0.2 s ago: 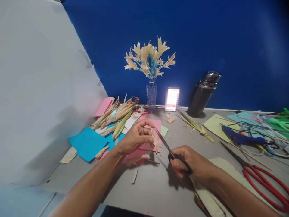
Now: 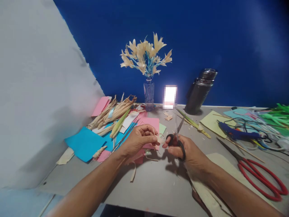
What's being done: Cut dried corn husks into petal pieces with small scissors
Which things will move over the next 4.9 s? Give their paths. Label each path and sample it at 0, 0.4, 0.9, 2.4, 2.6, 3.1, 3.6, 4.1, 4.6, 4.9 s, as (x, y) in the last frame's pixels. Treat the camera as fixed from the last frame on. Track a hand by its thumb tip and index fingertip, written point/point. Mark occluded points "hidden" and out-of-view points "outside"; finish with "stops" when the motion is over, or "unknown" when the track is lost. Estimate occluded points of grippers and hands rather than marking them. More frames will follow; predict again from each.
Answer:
small black-handled scissors: (175, 137) (181, 137) (177, 144) (165, 148) (165, 148) (166, 148) (166, 148) (166, 148) (176, 137) (179, 137)
small corn husk petal piece: (160, 141) (168, 146) (170, 156) (157, 132) (157, 132) (159, 133) (159, 134) (159, 134) (165, 141) (168, 144)
left hand: (159, 139)/(155, 135) (163, 142)/(157, 143) (170, 155)/(165, 152) (159, 134)/(154, 128) (159, 134)/(153, 129) (161, 137)/(156, 136) (161, 137)/(156, 136) (160, 137)/(156, 136) (167, 146)/(162, 138) (173, 153)/(165, 147)
right hand: (167, 150)/(167, 144) (170, 148)/(172, 144) (175, 161)/(173, 154) (163, 155)/(163, 164) (163, 155)/(164, 164) (164, 155)/(164, 166) (166, 154)/(169, 167) (164, 154)/(171, 168) (166, 147)/(168, 142) (168, 145)/(171, 141)

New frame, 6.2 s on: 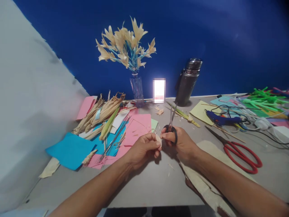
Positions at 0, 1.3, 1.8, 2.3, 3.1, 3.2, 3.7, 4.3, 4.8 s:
small black-handled scissors: (170, 128) (156, 146) (156, 146) (159, 140) (156, 146) (157, 145) (166, 132) (170, 129) (171, 129)
small corn husk petal piece: (158, 141) (144, 128) (143, 128) (145, 130) (147, 130) (147, 130) (155, 137) (159, 141) (160, 139)
left hand: (163, 144)/(158, 145) (147, 130)/(143, 134) (147, 130)/(144, 135) (149, 133)/(145, 135) (150, 134)/(147, 137) (150, 134)/(147, 137) (156, 140)/(152, 142) (158, 144)/(158, 145) (154, 146)/(156, 144)
right hand: (161, 136)/(163, 135) (152, 154)/(157, 161) (150, 154)/(160, 163) (151, 148)/(159, 154) (151, 151)/(158, 161) (151, 151)/(159, 162) (156, 143)/(159, 139) (162, 139)/(163, 135) (162, 138)/(164, 135)

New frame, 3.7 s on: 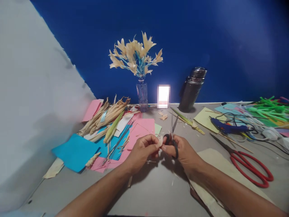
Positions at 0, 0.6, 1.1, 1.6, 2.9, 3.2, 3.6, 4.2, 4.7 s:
small black-handled scissors: (171, 137) (176, 135) (176, 135) (176, 135) (182, 130) (179, 135) (175, 138) (165, 147) (164, 154)
small corn husk petal piece: (160, 142) (163, 147) (164, 145) (163, 146) (163, 146) (160, 149) (162, 153) (155, 142) (149, 137)
left hand: (161, 146)/(157, 147) (163, 150)/(163, 151) (159, 152)/(161, 150) (162, 150)/(159, 151) (162, 150)/(158, 150) (159, 151)/(157, 152) (159, 155)/(157, 153) (155, 139)/(149, 140) (148, 135)/(144, 136)
right hand: (161, 148)/(164, 144) (167, 144)/(168, 141) (167, 144)/(169, 141) (166, 144)/(168, 141) (172, 139)/(173, 136) (169, 149)/(169, 143) (165, 152)/(168, 148) (162, 155)/(163, 160) (162, 162)/(167, 172)

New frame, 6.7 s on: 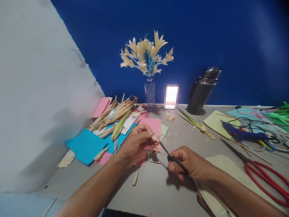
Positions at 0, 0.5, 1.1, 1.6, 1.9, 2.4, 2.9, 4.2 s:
small black-handled scissors: (170, 157) (185, 138) (188, 137) (203, 116) (198, 120) (189, 144) (188, 128) hidden
small corn husk petal piece: (154, 137) (168, 141) (171, 152) (168, 116) hidden hidden hidden hidden
wide dried corn husk strip: hidden hidden hidden (137, 159) (137, 159) (137, 159) (135, 166) (163, 142)
left hand: (155, 134)/(149, 135) (165, 142)/(161, 142) (174, 152)/(167, 153) (170, 120)/(165, 120) (181, 119)/(179, 119) (180, 140)/(188, 154) (142, 165)/(143, 167) (162, 139)/(162, 143)
right hand: (166, 168)/(179, 175) (171, 147)/(172, 140) (173, 146)/(175, 141) (187, 125)/(188, 130) (183, 131)/(182, 140) (183, 166)/(182, 163) (189, 132)/(189, 131) (167, 139)/(165, 141)

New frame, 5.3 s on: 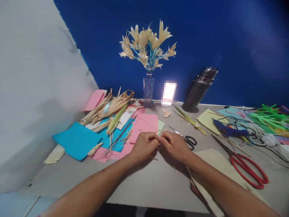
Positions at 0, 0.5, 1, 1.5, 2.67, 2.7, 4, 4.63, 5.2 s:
left hand: (157, 142)/(159, 146) (154, 133)/(157, 133) (147, 131)/(149, 133) (159, 142)/(158, 147) (159, 137)/(157, 144) (160, 138)/(158, 145) (158, 136)/(155, 138) (157, 132)/(154, 137) (160, 137)/(155, 142)
right hand: (158, 137)/(164, 145) (162, 136)/(168, 145) (165, 133)/(170, 143) (164, 142)/(162, 146) (164, 140)/(162, 143) (164, 141)/(163, 145) (165, 138)/(166, 144) (162, 140)/(165, 144) (159, 142)/(163, 148)

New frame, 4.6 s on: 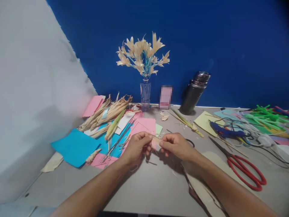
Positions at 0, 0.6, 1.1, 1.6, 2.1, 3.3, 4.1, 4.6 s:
small black-handled scissors: (187, 142) (187, 142) (187, 142) (177, 137) (182, 140) (178, 127) (167, 144) (165, 145)
wide dried corn husk strip: (156, 143) (155, 144) (153, 142) (149, 138) (151, 137) (149, 128) (151, 128) (155, 127)
left hand: (154, 137)/(151, 142) (157, 141)/(153, 147) (155, 140)/(153, 146) (152, 139)/(153, 142) (154, 140)/(152, 144) (153, 128)/(149, 136) (152, 135)/(148, 136) (157, 134)/(153, 137)
right hand: (159, 144)/(162, 149) (157, 146)/(161, 152) (155, 144)/(160, 151) (181, 144)/(181, 145) (187, 148)/(186, 144) (178, 134)/(173, 131) (163, 151)/(168, 150) (158, 151)/(166, 157)

